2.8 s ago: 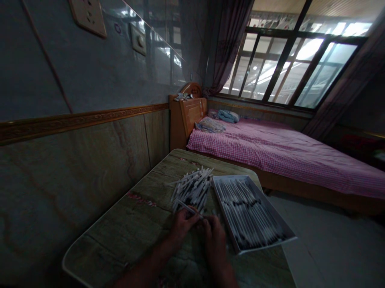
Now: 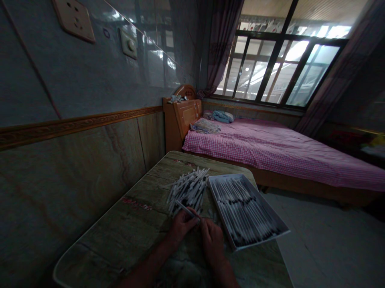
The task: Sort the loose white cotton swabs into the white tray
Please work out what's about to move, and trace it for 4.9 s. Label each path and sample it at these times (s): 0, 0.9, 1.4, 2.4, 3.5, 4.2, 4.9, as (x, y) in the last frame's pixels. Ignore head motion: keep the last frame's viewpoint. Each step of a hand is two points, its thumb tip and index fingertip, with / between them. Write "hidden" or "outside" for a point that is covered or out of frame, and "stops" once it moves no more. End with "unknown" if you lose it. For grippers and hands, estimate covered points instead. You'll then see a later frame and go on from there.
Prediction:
white pen-like stick with dark tip: (189, 211) (189, 211) (188, 213) (189, 212) (191, 212) (266, 200) (245, 188)
left hand: (200, 219)/(196, 216) (198, 218)/(195, 216) (193, 210)/(190, 212) (193, 211)/(191, 213) (196, 214)/(194, 212) (202, 226)/(202, 226) (202, 227)/(203, 227)

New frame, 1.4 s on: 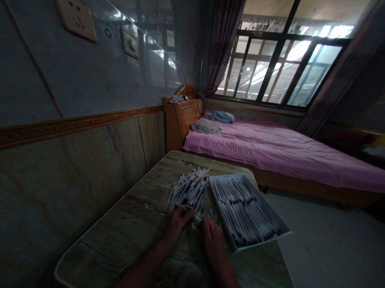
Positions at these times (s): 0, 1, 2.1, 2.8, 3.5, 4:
white pen-like stick with dark tip: (189, 213) (190, 212) (192, 212) (267, 201) (246, 188) hidden
left hand: (194, 210)/(191, 212) (194, 210)/(192, 213) (197, 213)/(195, 212) (203, 226)/(203, 226) (203, 227)/(204, 227) (189, 209)/(189, 209)

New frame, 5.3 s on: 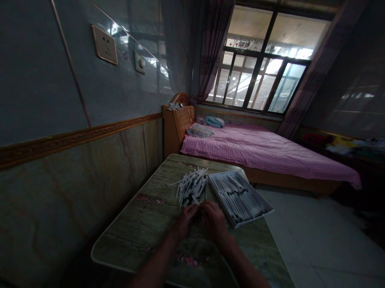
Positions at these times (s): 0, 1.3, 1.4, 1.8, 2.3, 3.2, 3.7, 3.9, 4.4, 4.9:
white pen-like stick with dark tip: (194, 202) (185, 199) (185, 200) (183, 198) (183, 198) (187, 197) (191, 200) (189, 196) stops
left hand: (198, 206)/(201, 207) (191, 200)/(189, 199) (191, 200)/(189, 199) (187, 197)/(186, 197) (187, 196)/(186, 197) (194, 197)/(192, 198) (200, 201)/(198, 201) (195, 197)/(194, 199) (193, 196)/(192, 198) (186, 197)/(186, 196)
right hand: (203, 209)/(198, 208) (197, 229)/(197, 229) (196, 227)/(195, 227) (211, 206)/(210, 207) (211, 203)/(211, 205) (219, 202)/(214, 204) (197, 212)/(201, 198) (213, 213)/(210, 198) (228, 218)/(223, 220) (219, 216)/(216, 217)

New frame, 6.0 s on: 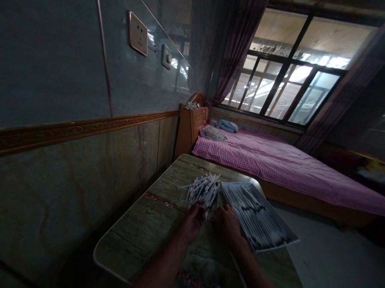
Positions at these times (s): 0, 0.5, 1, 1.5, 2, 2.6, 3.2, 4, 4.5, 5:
white pen-like stick with dark tip: (195, 204) (201, 207) (201, 207) (202, 207) (201, 208) (204, 211) (205, 212) (207, 212) (206, 212) (209, 214)
left hand: (199, 204)/(199, 203) (206, 208)/(204, 206) (206, 208)/(205, 207) (206, 208)/(205, 206) (208, 209)/(206, 208) (213, 214)/(210, 213) (216, 216)/(213, 216) (218, 218)/(215, 217) (219, 219)/(215, 218) (220, 221)/(216, 221)
right hand: (224, 216)/(218, 213) (215, 212)/(216, 209) (213, 214)/(213, 208) (215, 211)/(214, 210) (214, 212)/(212, 211) (219, 219)/(214, 218) (220, 218)/(215, 227) (221, 220)/(217, 230) (219, 221)/(216, 229) (221, 223)/(215, 232)

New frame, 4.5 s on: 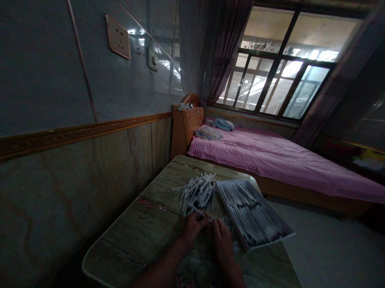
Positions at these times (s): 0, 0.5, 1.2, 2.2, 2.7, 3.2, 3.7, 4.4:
white pen-like stick with dark tip: (200, 212) (202, 214) (213, 212) (214, 213) (212, 213) (212, 212) (202, 219) (204, 217)
left hand: (212, 218)/(209, 218) (213, 220)/(209, 221) (200, 211)/(200, 211) (197, 221)/(201, 216) (199, 219)/(202, 213) (205, 221)/(206, 221) (189, 203)/(186, 202) (192, 204)/(189, 202)
right hand: (213, 221)/(210, 228) (215, 222)/(210, 232) (225, 223)/(221, 235) (224, 222)/(222, 234) (222, 223)/(220, 234) (222, 223)/(219, 232) (216, 228)/(212, 237) (217, 227)/(213, 233)

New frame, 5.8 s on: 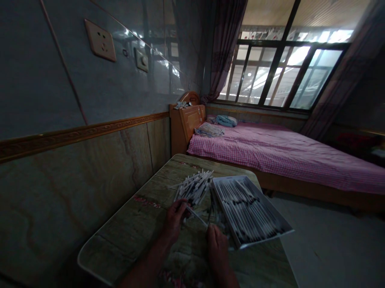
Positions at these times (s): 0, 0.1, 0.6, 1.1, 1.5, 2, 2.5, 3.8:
white pen-like stick with dark tip: (197, 216) (196, 216) (192, 214) (245, 201) (238, 191) hidden hidden hidden
left hand: (186, 203)/(186, 201) (186, 203)/(185, 200) (184, 199)/(183, 196) (186, 199)/(187, 199) (187, 199)/(189, 200) (183, 198)/(185, 199) (183, 199)/(186, 201) (198, 197)/(198, 197)

